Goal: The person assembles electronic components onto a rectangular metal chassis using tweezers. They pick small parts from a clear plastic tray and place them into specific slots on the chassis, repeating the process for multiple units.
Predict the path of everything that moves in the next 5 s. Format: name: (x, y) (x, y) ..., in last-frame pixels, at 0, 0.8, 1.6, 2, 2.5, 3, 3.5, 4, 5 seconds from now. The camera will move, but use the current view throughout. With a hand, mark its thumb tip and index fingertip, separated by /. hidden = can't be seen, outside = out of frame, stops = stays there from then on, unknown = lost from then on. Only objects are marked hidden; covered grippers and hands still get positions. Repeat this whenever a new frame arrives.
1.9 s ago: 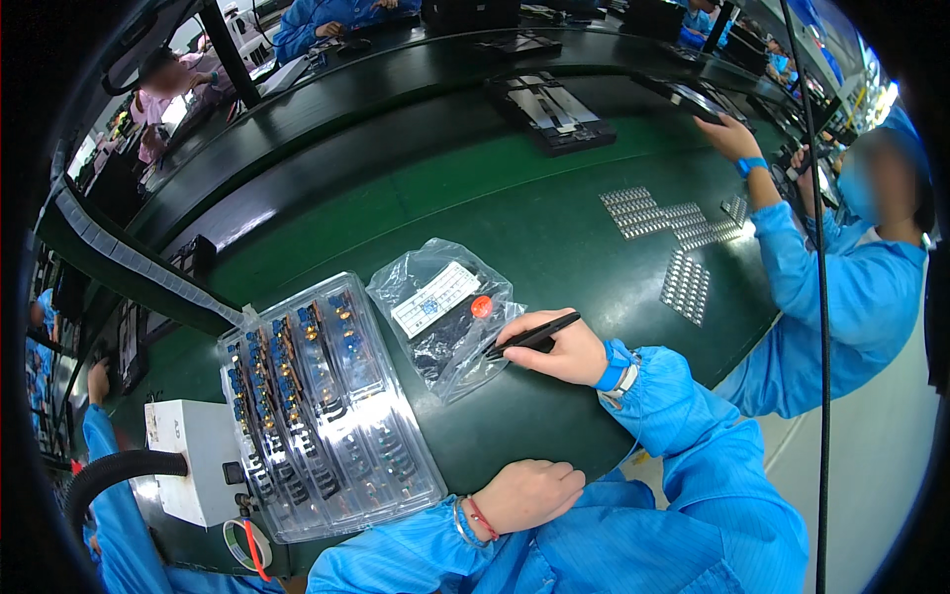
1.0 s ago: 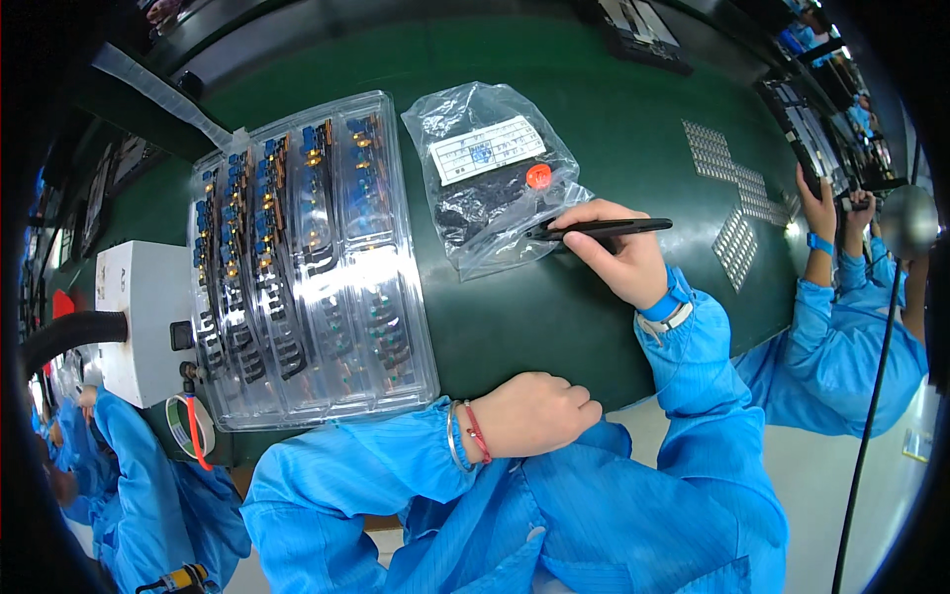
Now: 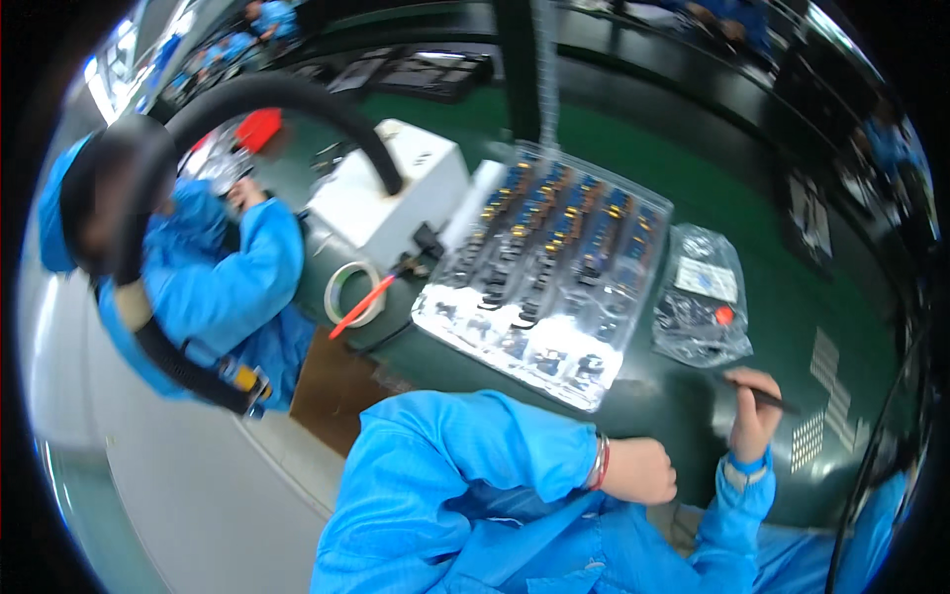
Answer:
black tweezers: (763, 396) (332, 391) (752, 345) (767, 353) stops
left hand: (650, 494)/(648, 485) (349, 407)/(349, 402) (623, 496)/(635, 485) (628, 506)/(673, 498) (630, 501)/(665, 502) (631, 502)/(665, 503) unknown
right hand: (737, 391)/(736, 380) (310, 398)/(310, 400) (739, 346)/(729, 330) (761, 346)/(755, 333) (763, 347)/(754, 337) stops

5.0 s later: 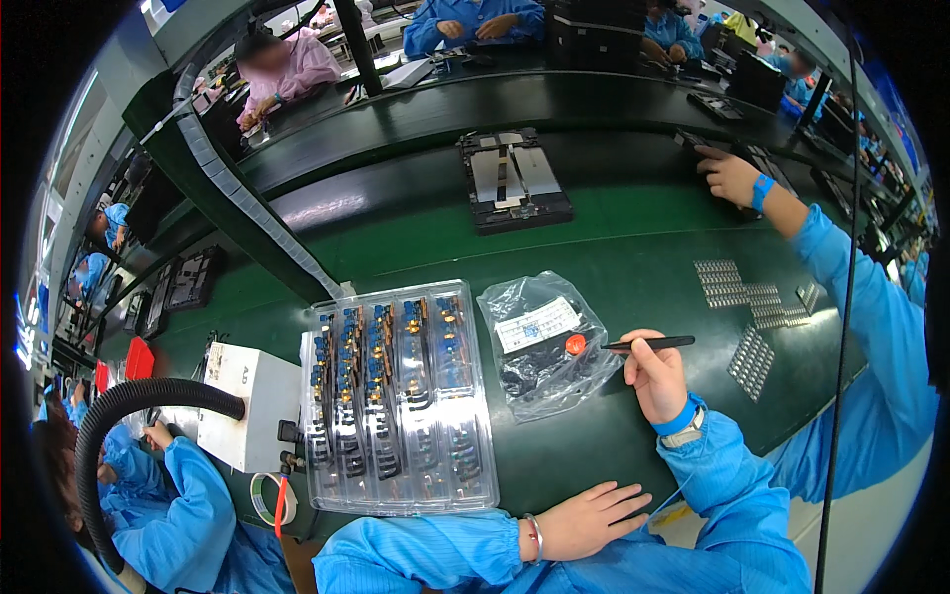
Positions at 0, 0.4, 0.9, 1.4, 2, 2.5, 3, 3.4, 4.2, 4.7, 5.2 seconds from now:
black tweezers: (649, 343) (638, 408) (633, 406) (595, 431) (602, 436) (613, 462) outside outside (643, 507) (708, 399) (644, 378)
rectangular metal tablet chassis: (701, 147) (701, 147) (701, 147) (701, 147) (685, 157) (676, 235) (657, 443) (621, 445) (596, 481) (593, 459) (593, 462)
black foam pad with pale stripe: hidden (722, 226) (722, 226) (722, 226) (717, 267) (711, 300) (635, 520) hidden hidden hidden hidden
left hand: (613, 533)/(644, 514) (588, 459)/(584, 420) (598, 403)/(606, 369) (565, 437)/(582, 410) (600, 450)/(619, 424) (606, 475)/(629, 445) outside outside (584, 514)/(626, 474) (634, 506)/(627, 442) (591, 430)/(585, 398)
right hand: (636, 341)/(622, 337) (614, 418)/(602, 403) (638, 405)/(609, 392) (741, 285)/(736, 261) (687, 183)/(692, 167) (748, 264)/(742, 248) (624, 517)/(627, 486) (629, 507)/(613, 485) (635, 552)/(652, 477) (683, 405)/(676, 388) (622, 389)/(618, 376)

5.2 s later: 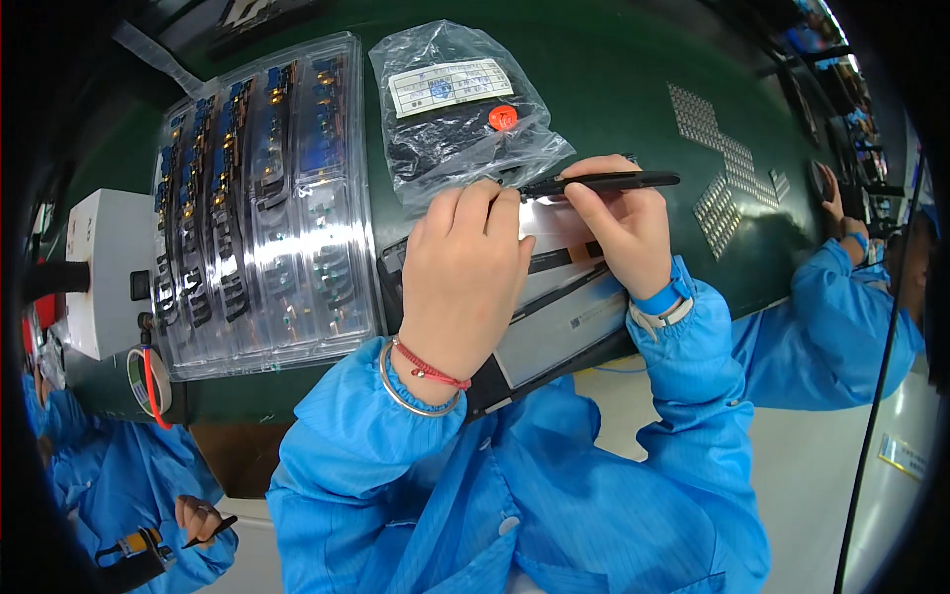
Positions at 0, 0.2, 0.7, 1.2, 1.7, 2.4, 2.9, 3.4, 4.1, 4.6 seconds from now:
black tweezers: (601, 183) (598, 184) (600, 189) (702, 202) (676, 330) (695, 353) (649, 393) (625, 393) (569, 342) (595, 367)
black flex cable with small blue circuit board: hidden hidden hidden hidden hidden hidden (297, 132) (295, 126) (474, 383) (494, 324)
left hand: (519, 243)/(514, 194) (519, 243)/(514, 192) (517, 238)/(513, 187) (522, 328)/(526, 268) (490, 409)/(511, 391) (279, 104)/(283, 93) (278, 94)/(282, 86) (276, 96)/(279, 84) (478, 462)/(508, 459) (503, 441)/(522, 437)
right hand: (569, 192)/(564, 174) (566, 194)/(563, 175) (572, 195)/(568, 176) (650, 198)/(648, 191) (650, 349)/(670, 291) (671, 335)/(681, 297) (618, 362)/(620, 336) (588, 364)/(587, 340) (486, 356)/(450, 338) (512, 371)/(490, 340)

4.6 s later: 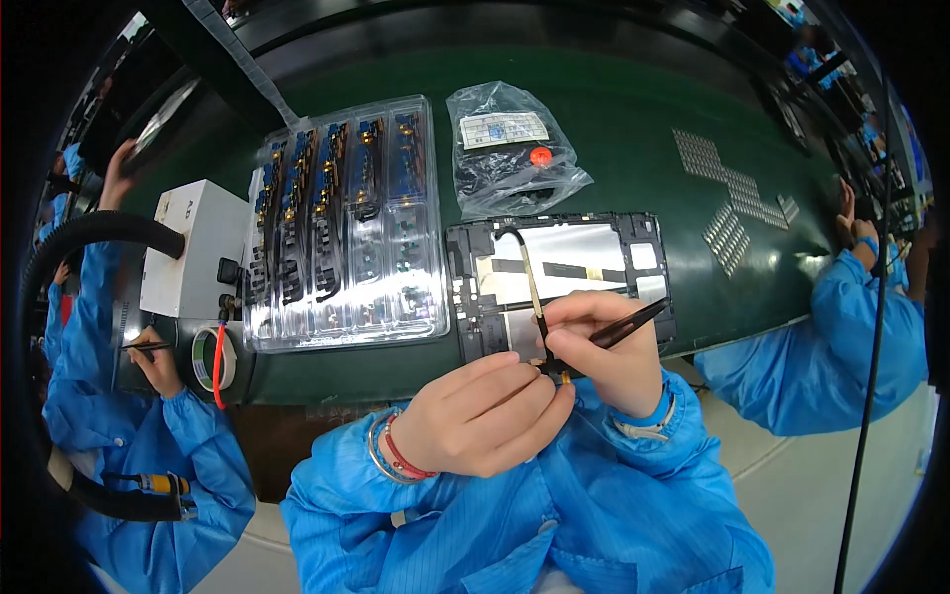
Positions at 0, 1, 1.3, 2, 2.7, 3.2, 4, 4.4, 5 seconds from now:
black tweezers: (612, 333) (559, 414) (638, 346) (613, 360) (621, 346) (598, 420) (659, 365) (683, 357) (679, 354)
black flex cable with small blue circuit board: (534, 300) (510, 375) (564, 292) (536, 328) (531, 309) (528, 323) (581, 325) (626, 320) (622, 315)
left hand: (541, 400)/(557, 392) (391, 366)/(403, 357) (323, 448)/(320, 442) (466, 310)/(457, 244) (514, 311)/(518, 278) (503, 329)/(504, 309) (348, 225)/(349, 226) (341, 264)/(349, 246) (361, 261)/(359, 236)
right hand: (548, 336)/(532, 314) (518, 385)/(509, 367) (576, 339)/(569, 315) (545, 363)/(539, 343) (535, 331)/(536, 295) (520, 361)/(525, 338) (581, 335)/(588, 320) (623, 328)/(627, 317) (621, 326)/(626, 313)

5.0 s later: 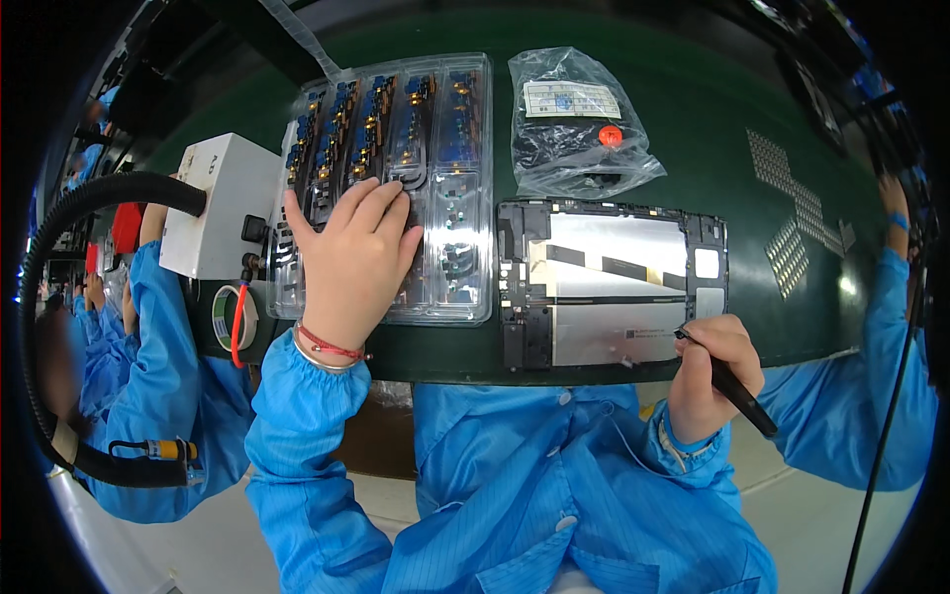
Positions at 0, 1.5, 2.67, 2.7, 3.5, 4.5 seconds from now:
black tweezers: (733, 389) (642, 274) (769, 257) (767, 256) (729, 263) (761, 277)
black flex cable with small blue circuit board: (683, 334) (627, 215) (676, 225) (675, 226) (668, 219) (647, 219)
left hand: (401, 227)/(401, 200) (605, 230)/(603, 151) (609, 260)/(634, 229) (608, 260)/(634, 228) (615, 268)/(623, 245) (611, 288)/(624, 263)
right hand: (679, 345)/(687, 333) (650, 242)/(641, 217) (729, 237)/(729, 220) (727, 236)/(728, 220) (715, 241)/(725, 223) (745, 241)/(752, 219)

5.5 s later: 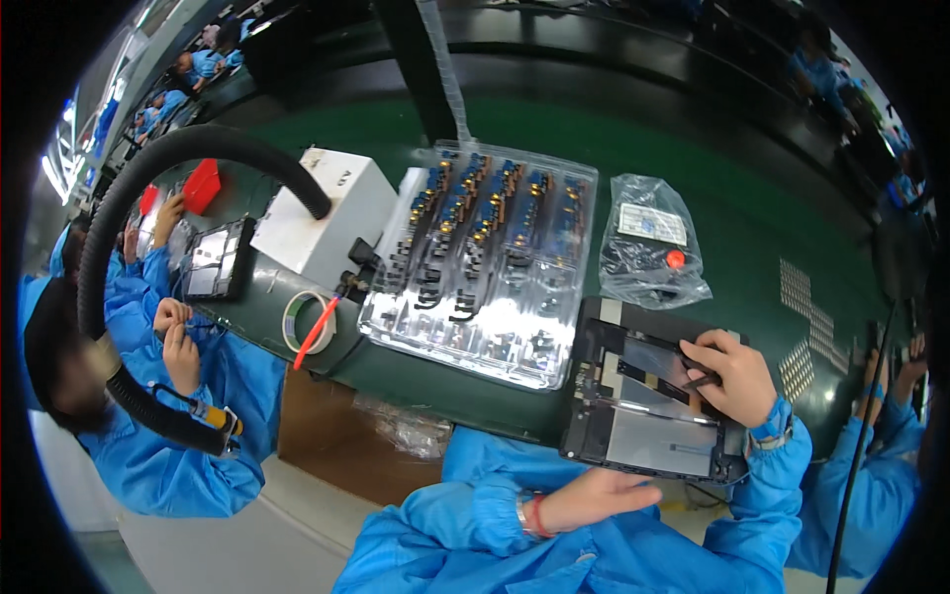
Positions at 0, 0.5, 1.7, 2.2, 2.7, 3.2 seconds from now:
black tweezers: (702, 374) hidden (700, 347) (758, 388) hidden hidden
rectangular metal tablet chassis: (656, 404) (822, 436) (661, 380) (656, 382) (701, 364) (570, 58)
black foam pad with pale stripe: (653, 327) (653, 327) (653, 327) (653, 327) (616, 354) (559, 81)
left hand: (651, 489)/(662, 453) (735, 481)/(784, 427) (670, 442)/(680, 430) (561, 450)/(560, 406) (563, 441)/(567, 388) (446, 388)/(435, 378)
right hand: (699, 369)/(690, 347) (795, 334)/(812, 301) (706, 352)/(693, 317) (743, 385)/(754, 353) (787, 426)/(788, 395) (614, 69)/(622, 75)

